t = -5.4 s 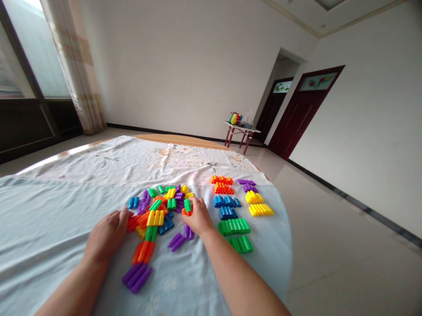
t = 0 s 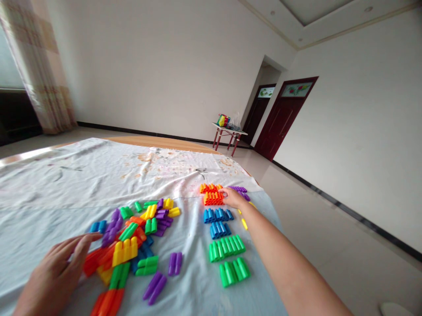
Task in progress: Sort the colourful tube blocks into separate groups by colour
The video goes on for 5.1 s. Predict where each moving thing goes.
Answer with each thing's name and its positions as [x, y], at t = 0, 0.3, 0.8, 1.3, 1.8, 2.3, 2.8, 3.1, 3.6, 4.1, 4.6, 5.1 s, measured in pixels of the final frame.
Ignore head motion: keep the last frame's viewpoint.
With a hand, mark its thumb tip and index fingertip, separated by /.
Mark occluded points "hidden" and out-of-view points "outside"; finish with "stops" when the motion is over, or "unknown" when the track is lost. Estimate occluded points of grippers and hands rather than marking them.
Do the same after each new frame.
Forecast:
orange three-tube block: [108, 303] [108, 303] [108, 303] [108, 303] outside [157, 273] [181, 253] [181, 253] [190, 219] [219, 182] [215, 184] [214, 183]
right hand: [225, 201]/[218, 192] [228, 200]/[220, 191] [228, 196]/[222, 190] [166, 261]/[153, 255] outside [147, 298]/[152, 273] [184, 258]/[181, 242] [188, 259]/[176, 250] [194, 225]/[186, 213] [221, 185]/[216, 182] [218, 185]/[213, 183] [216, 186]/[211, 182]

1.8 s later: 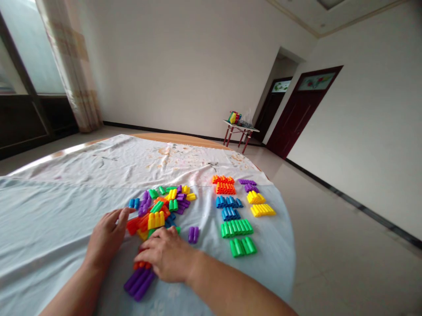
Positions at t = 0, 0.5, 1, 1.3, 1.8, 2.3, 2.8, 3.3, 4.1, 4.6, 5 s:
orange three-tube block: [142, 262] [180, 238] [197, 228] [197, 228] [204, 202] [229, 174] [226, 176] [225, 175] [218, 177] hidden hidden
right hand: [147, 265]/[135, 262] [175, 249]/[177, 234] [201, 229]/[198, 218] [203, 230]/[194, 223] [208, 206]/[201, 196] [232, 176]/[227, 173] [229, 176]/[224, 174] [227, 177]/[222, 173] [222, 179]/[217, 175] [217, 172]/[210, 169] [192, 211]/[185, 206]

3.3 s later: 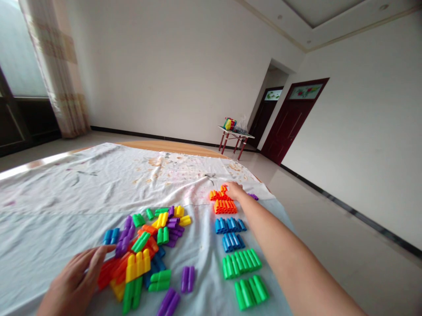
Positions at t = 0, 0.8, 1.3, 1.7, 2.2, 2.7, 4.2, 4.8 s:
green two-tube block: [160, 281] [160, 281] [160, 281] [160, 281] [161, 284] [177, 276] [268, 276] [263, 283]
orange three-tube block: [224, 189] [216, 192] hidden hidden hidden hidden hidden hidden
left hand: [105, 254]/[111, 252] [109, 252]/[114, 252] [109, 251]/[115, 251] [105, 255]/[112, 252] [113, 255]/[113, 263] [118, 256]/[113, 270] [115, 252]/[110, 260] [115, 254]/[111, 259]
right hand: [227, 193]/[222, 188] [221, 194]/[215, 190] [216, 189]/[208, 185] [188, 246]/[179, 239] [162, 300]/[161, 276] [178, 286]/[176, 273] [271, 285]/[266, 266] [264, 289]/[260, 268]

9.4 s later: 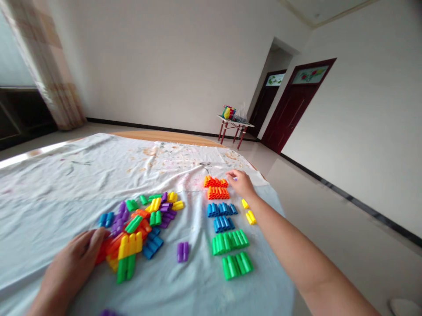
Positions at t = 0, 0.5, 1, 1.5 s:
right hand: [229, 178]/[226, 176] [174, 216]/[172, 208] [149, 219]/[155, 203] [171, 247]/[166, 233]

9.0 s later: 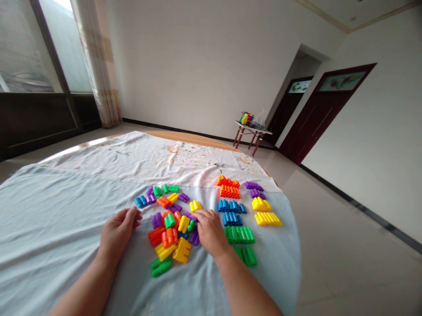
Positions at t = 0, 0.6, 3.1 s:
purple tube block: [190, 216] [195, 225] [256, 191]
right hand: [200, 221]/[190, 213] [197, 233]/[189, 221] [261, 189]/[254, 180]

